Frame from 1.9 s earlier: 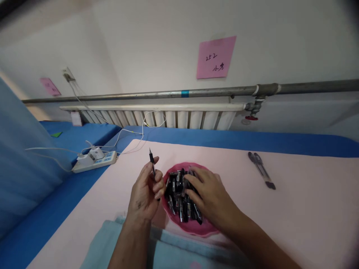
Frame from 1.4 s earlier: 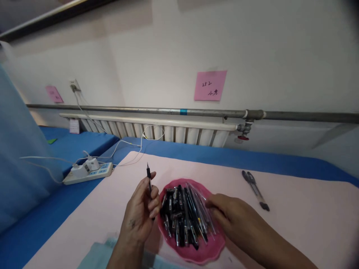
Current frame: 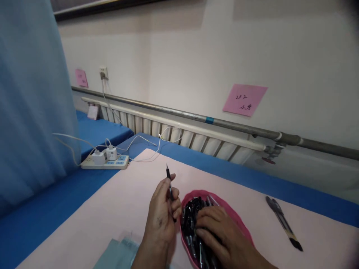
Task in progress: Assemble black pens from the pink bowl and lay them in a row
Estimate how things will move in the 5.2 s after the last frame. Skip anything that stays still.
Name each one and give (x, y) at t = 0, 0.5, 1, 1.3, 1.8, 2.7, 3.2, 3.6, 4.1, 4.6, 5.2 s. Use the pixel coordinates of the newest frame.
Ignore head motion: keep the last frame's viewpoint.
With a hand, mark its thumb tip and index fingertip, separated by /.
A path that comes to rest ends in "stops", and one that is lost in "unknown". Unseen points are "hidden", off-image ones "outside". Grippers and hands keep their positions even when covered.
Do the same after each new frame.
black gel pen: (171, 193) (171, 193) (180, 198) (180, 200) (180, 201) (180, 201) (180, 201) (180, 203) (236, 257) outside outside
small metal pen tip: hidden hidden hidden hidden hidden hidden hidden hidden (261, 253) outside outside
left hand: (170, 178)/(173, 177) (171, 178)/(174, 177) (183, 183)/(187, 184) (184, 184)/(188, 184) (184, 185)/(188, 185) (182, 186)/(187, 186) (182, 186)/(187, 185) (186, 187)/(189, 189) (249, 253)/(244, 262) outside outside
right hand: (200, 223)/(194, 226) (196, 195)/(198, 204) (198, 195)/(197, 202) (196, 193)/(196, 201) (196, 195)/(195, 202) (195, 194)/(194, 202) (196, 196)/(194, 202) (196, 194)/(194, 201) (265, 255)/(269, 261) outside outside

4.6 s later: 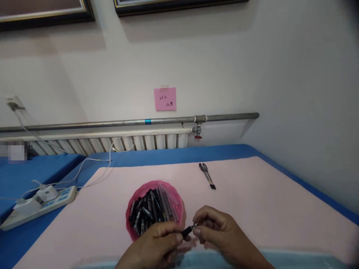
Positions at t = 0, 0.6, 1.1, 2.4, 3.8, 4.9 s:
black gel pen: (181, 236) (186, 237) (191, 238) (193, 230) (183, 242) (190, 229)
small metal pen tip: (195, 225) (200, 225) (203, 222) (207, 207) hidden (194, 219)
left hand: (186, 233)/(190, 240) (191, 232)/(196, 239) (192, 232)/(198, 249) (195, 228)/(200, 234) (189, 224)/(189, 237) (191, 227)/(196, 230)
right hand: (195, 228)/(196, 225) (199, 226)/(197, 225) (200, 224)/(199, 224) (206, 206)/(202, 207) (203, 206)/(202, 211) (195, 213)/(191, 217)

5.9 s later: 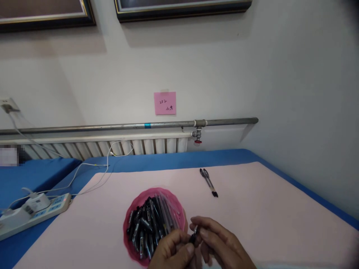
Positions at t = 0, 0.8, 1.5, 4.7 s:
left hand: (196, 241)/(195, 247) (197, 242)/(195, 251) (198, 243)/(196, 253) (154, 219)/(161, 211)
right hand: (198, 227)/(190, 228) (195, 234)/(188, 230) (197, 236)/(195, 237) unknown

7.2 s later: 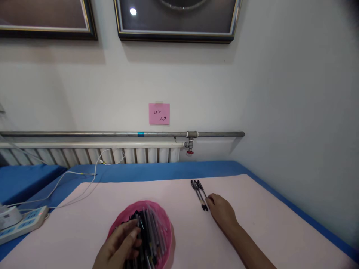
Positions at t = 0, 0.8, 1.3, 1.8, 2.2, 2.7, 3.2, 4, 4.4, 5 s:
black pen cap with clip: hidden (118, 230) (119, 236) (113, 223) (109, 226) hidden hidden hidden hidden hidden
thin black ink refill: hidden hidden hidden hidden hidden hidden (124, 218) (98, 215) stops
right hand: (209, 196)/(207, 204) (181, 222)/(178, 226) (181, 222)/(178, 228) (181, 221)/(178, 228) (181, 222)/(178, 228) (181, 222)/(178, 227) (175, 217)/(170, 220) (136, 236)/(125, 244) (135, 239)/(124, 245) (136, 240)/(123, 249)

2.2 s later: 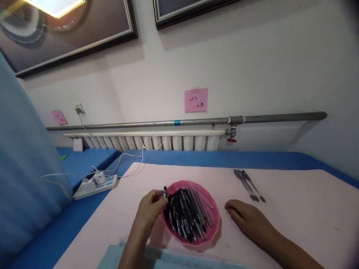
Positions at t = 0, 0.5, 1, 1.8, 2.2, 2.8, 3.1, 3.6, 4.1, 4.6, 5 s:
thin black ink refill: hidden hidden (174, 192) (156, 185) (156, 185) (157, 186) (158, 186) (167, 183) (149, 183) (147, 181) (149, 184)
clear pen barrel: hidden hidden hidden (180, 204) (180, 203) (179, 205) (178, 205) (176, 193) (153, 188) (149, 186) (150, 188)
left hand: (169, 197)/(167, 194) (177, 207)/(179, 209) (171, 206)/(173, 207) (160, 185)/(157, 183) (161, 185)/(157, 183) (161, 184)/(158, 182) (161, 184)/(158, 183) (178, 194)/(179, 194) (151, 182)/(152, 181) stops
right hand: (229, 206)/(225, 211) (229, 206)/(225, 211) (225, 200)/(219, 202) (189, 206)/(180, 210) (187, 208)/(179, 210) (188, 209)/(179, 213) (188, 210)/(178, 213) (181, 201)/(178, 202) (186, 211)/(180, 217) (187, 215)/(183, 222) (194, 206)/(187, 212)

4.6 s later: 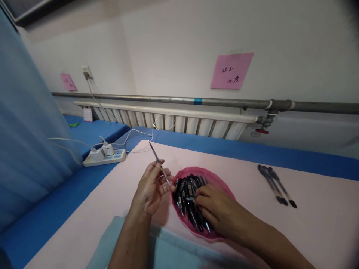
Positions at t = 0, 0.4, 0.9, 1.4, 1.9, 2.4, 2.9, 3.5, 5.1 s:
thin black ink refill: (159, 162) (161, 165) (162, 167) (167, 170) (170, 172) (172, 169) (178, 171) (176, 170) (180, 172)
clear pen barrel: (162, 167) (162, 170) (163, 172) (168, 173) (171, 175) (174, 173) (179, 174) (180, 173) (182, 175)
left hand: (163, 162)/(163, 161) (163, 163)/(164, 162) (164, 164)/(165, 163) (170, 167)/(170, 167) (173, 169)/(172, 168) (177, 170)/(175, 170) (179, 171)/(181, 171) (182, 171)/(179, 171) (190, 172)/(185, 175)
right hand: (202, 206)/(196, 212) (212, 198)/(202, 202) (203, 193)/(197, 194) (194, 199)/(191, 201) (192, 202)/(189, 204) (195, 191)/(191, 193) (198, 185)/(195, 184) (199, 184)/(193, 185) (196, 190)/(194, 193)

